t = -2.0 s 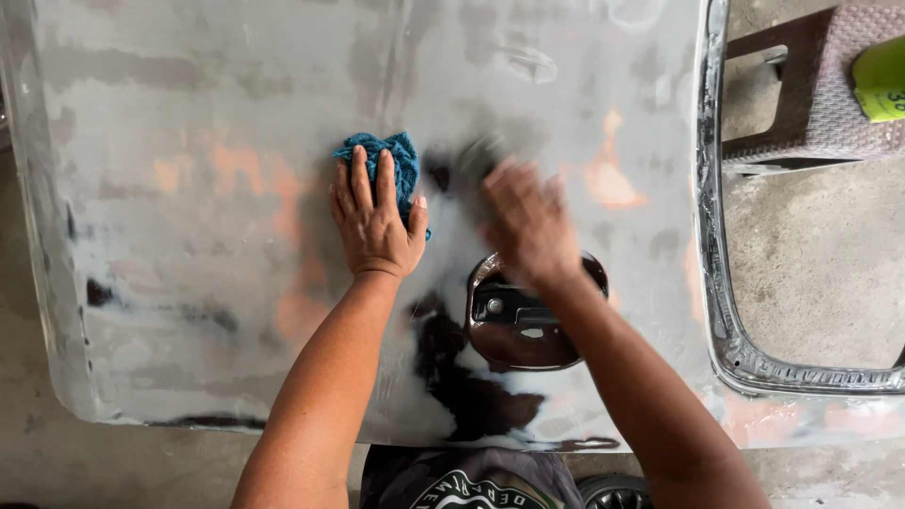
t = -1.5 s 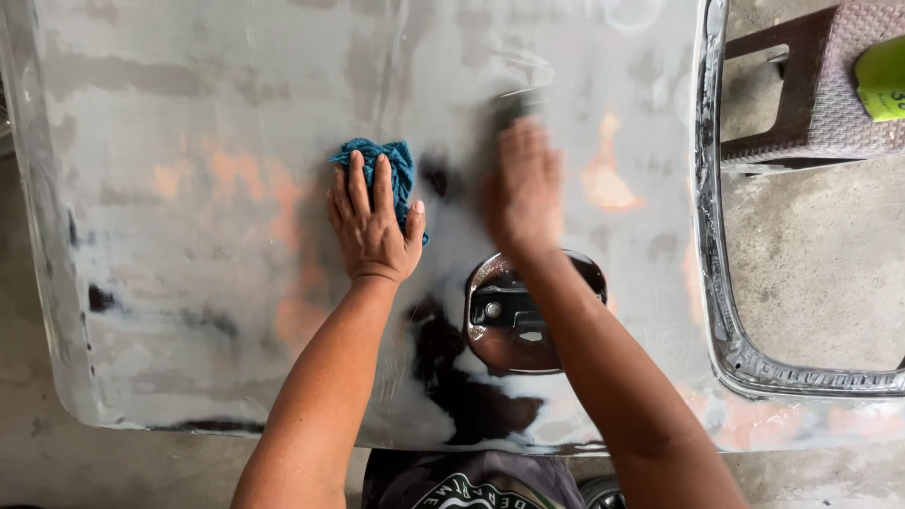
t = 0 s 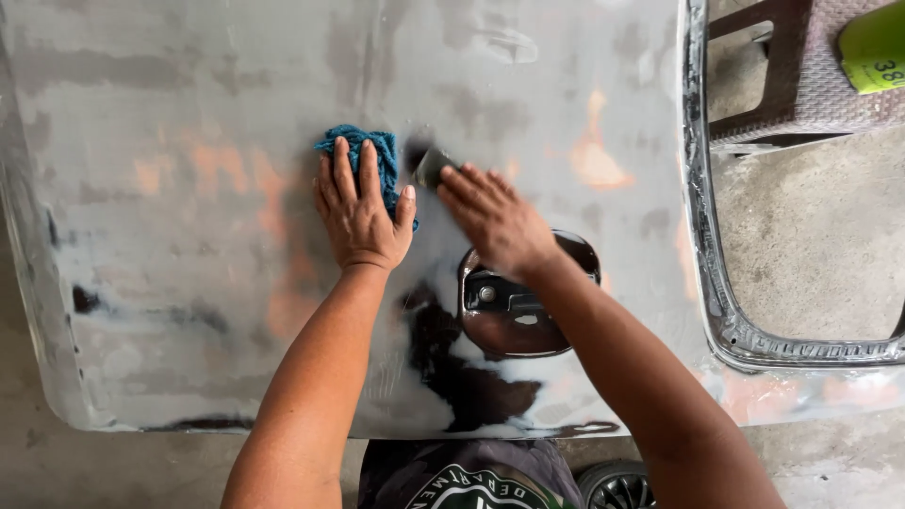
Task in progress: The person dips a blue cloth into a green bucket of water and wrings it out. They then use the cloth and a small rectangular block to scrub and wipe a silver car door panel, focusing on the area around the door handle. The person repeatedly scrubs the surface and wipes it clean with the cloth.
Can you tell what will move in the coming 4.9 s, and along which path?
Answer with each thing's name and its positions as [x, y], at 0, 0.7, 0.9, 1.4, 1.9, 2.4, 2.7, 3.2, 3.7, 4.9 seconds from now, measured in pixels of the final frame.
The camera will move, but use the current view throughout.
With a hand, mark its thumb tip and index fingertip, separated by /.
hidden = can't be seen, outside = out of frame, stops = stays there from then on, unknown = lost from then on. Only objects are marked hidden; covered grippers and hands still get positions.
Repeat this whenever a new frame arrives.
small dark rectangular sanding block: [438, 173] [440, 128] [429, 142] [510, 112] [427, 180] [506, 112] [467, 190] [559, 159] [457, 220] [533, 95]
right hand: [470, 218]/[447, 181] [456, 203]/[428, 164] [459, 180]/[466, 126] [488, 180]/[486, 134] [458, 221]/[441, 177] [486, 186]/[475, 141] [490, 241]/[473, 205] [539, 212]/[543, 174] [495, 255]/[475, 219] [526, 155]/[531, 109]

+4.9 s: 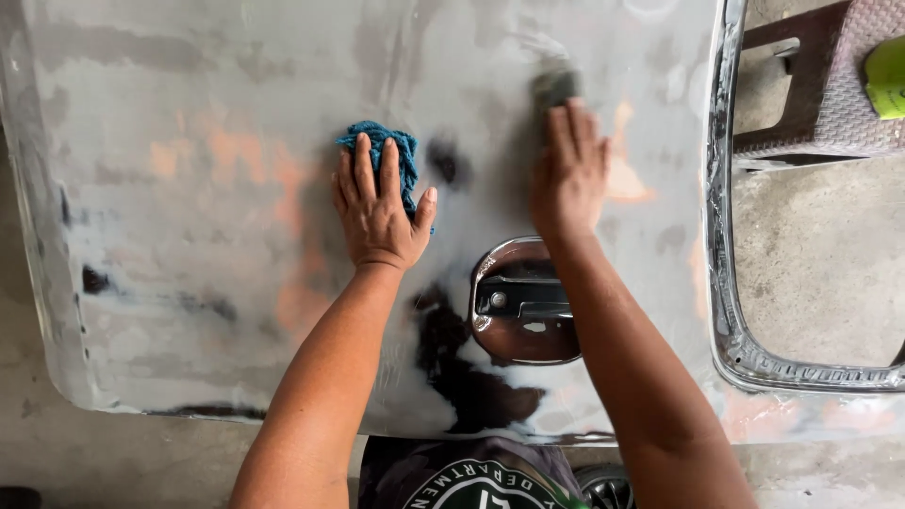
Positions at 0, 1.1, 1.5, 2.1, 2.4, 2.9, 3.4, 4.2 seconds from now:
small dark rectangular sanding block: [559, 96] [586, 107] [589, 96] [458, 150] [573, 79] [515, 99] [518, 134] [575, 98]
right hand: [548, 157]/[556, 110] [549, 168]/[553, 125] [563, 157]/[568, 119] [481, 188]/[472, 166] [551, 126]/[549, 101] [524, 148]/[517, 109] [526, 186]/[525, 147] [578, 152]/[579, 109]

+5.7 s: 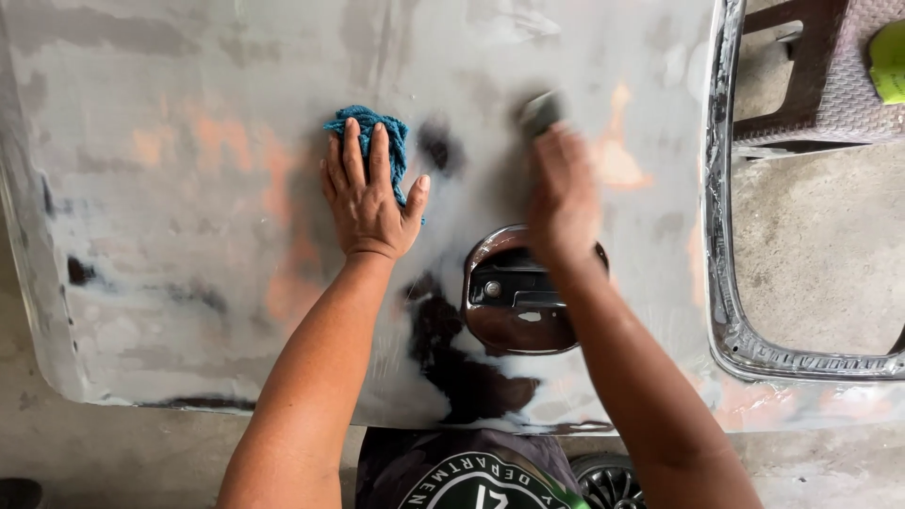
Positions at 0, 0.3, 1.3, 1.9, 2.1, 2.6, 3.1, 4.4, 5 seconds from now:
small dark rectangular sanding block: [542, 119] [520, 142] [650, 162] [607, 177] [477, 199] [494, 201] [508, 203] [571, 167] [484, 203]
right hand: [546, 179]/[544, 138] [548, 201]/[534, 164] [628, 205]/[629, 177] [603, 223]/[605, 192] [514, 247]/[495, 208] [535, 243]/[521, 208] [516, 256]/[513, 222] [565, 219]/[570, 180] [509, 251]/[498, 217]

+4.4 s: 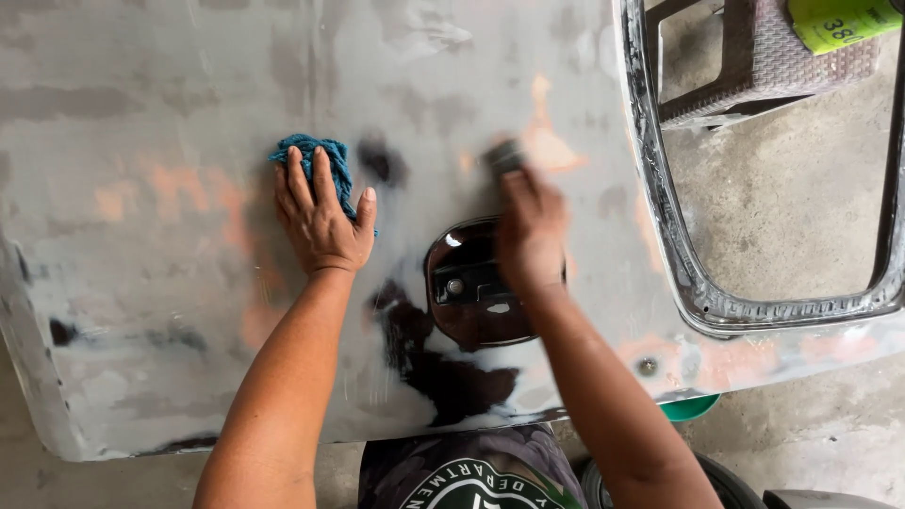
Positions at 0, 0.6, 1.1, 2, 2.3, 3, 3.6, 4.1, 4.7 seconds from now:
blue cloth: [317, 167] [313, 165] [313, 164] [315, 165] [325, 163] [603, 199] [401, 210] [613, 193] [468, 387]
small dark rectangular sanding block: [506, 163] [430, 210] [460, 206] [479, 183] [586, 204] [662, 280] [622, 267] [654, 295] [643, 315]
left hand: [368, 186]/[315, 148] [368, 186]/[317, 148] [365, 187]/[314, 148] [368, 188]/[317, 150] [375, 188]/[324, 147] [585, 228]/[621, 197] [438, 242]/[409, 193] [629, 238]/[634, 188] [465, 425]/[472, 384]
right hand: [511, 213]/[507, 174] [463, 252]/[446, 220] [494, 243]/[482, 214] [487, 226]/[475, 195] [588, 244]/[592, 213] [641, 304]/[662, 280] [611, 296]/[627, 272] [652, 325]/[662, 299] [649, 344]/[654, 316]

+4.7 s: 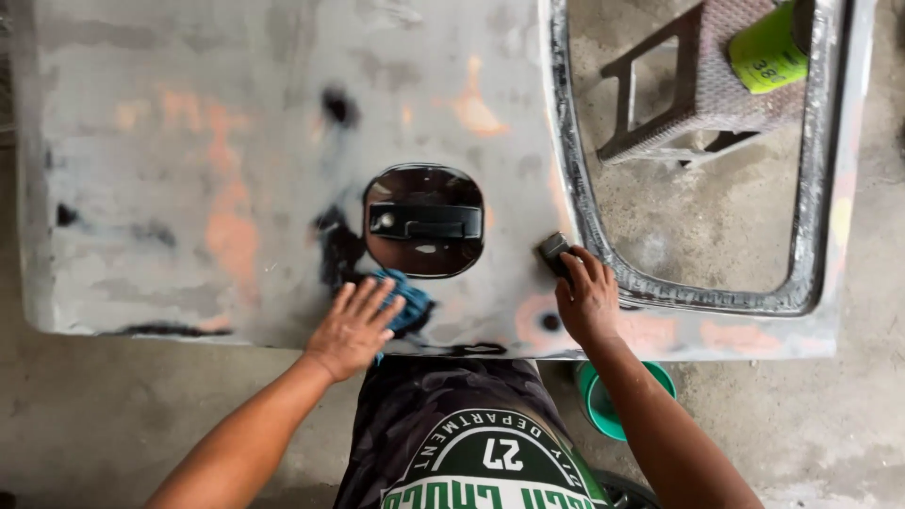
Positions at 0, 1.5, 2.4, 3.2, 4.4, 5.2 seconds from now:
blue cloth: [397, 301] [267, 307] [383, 308] [413, 322] [380, 315] [377, 310]
small dark rectangular sanding block: [557, 254] [448, 325] [435, 316] [572, 266] [460, 302] [573, 261]
left hand: [390, 336]/[401, 298] [294, 338]/[275, 295] [402, 349]/[389, 302] [420, 358]/[424, 313] [398, 339]/[383, 295] [395, 335]/[380, 290]
right hand: [563, 284]/[565, 254] [457, 340]/[446, 311] [463, 343]/[439, 318] [564, 290]/[565, 260] [478, 328]/[458, 305] [576, 290]/[575, 259]

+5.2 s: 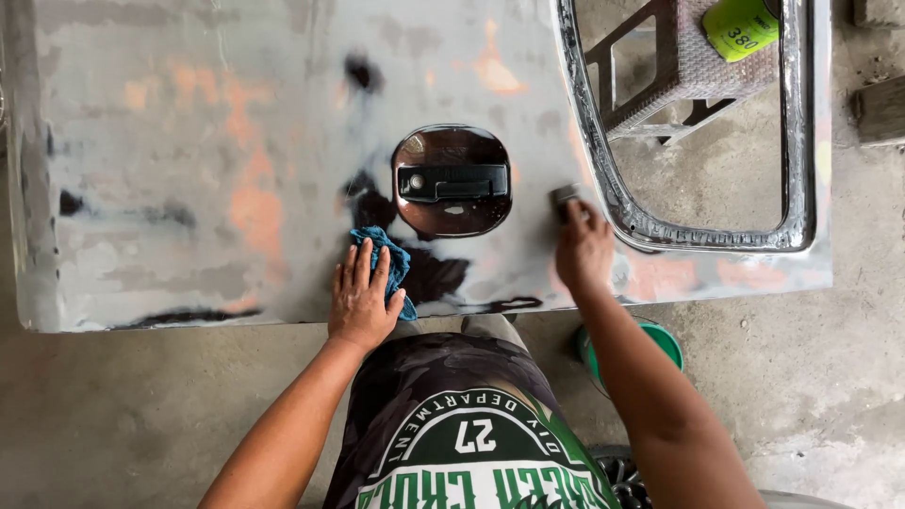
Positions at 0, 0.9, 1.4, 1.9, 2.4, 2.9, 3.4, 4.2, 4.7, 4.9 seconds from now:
blue cloth: [382, 266] [381, 259] [381, 259] [381, 259] [383, 262] [406, 248] [439, 260] [390, 274] [303, 259] [214, 254]
small dark rectangular sanding block: [567, 204] [466, 287] [498, 265] [580, 238] [584, 196] [541, 231] [462, 249] [287, 269] [284, 282] [287, 282]
left hand: [402, 291]/[384, 245] [400, 285]/[382, 240] [401, 285]/[383, 241] [402, 285]/[383, 241] [403, 288]/[384, 242] [420, 278]/[403, 234] [449, 254]/[447, 235] [287, 266]/[286, 261] [283, 282]/[284, 272] [287, 282]/[287, 274]
right hand: [573, 232]/[569, 201] [502, 304]/[476, 280] [520, 289]/[500, 262] [578, 264]/[578, 238] [584, 221]/[589, 192] [555, 257]/[545, 231] [481, 249]/[467, 234] [396, 280]/[419, 266] [290, 236]/[314, 232] [232, 220]/[255, 217]

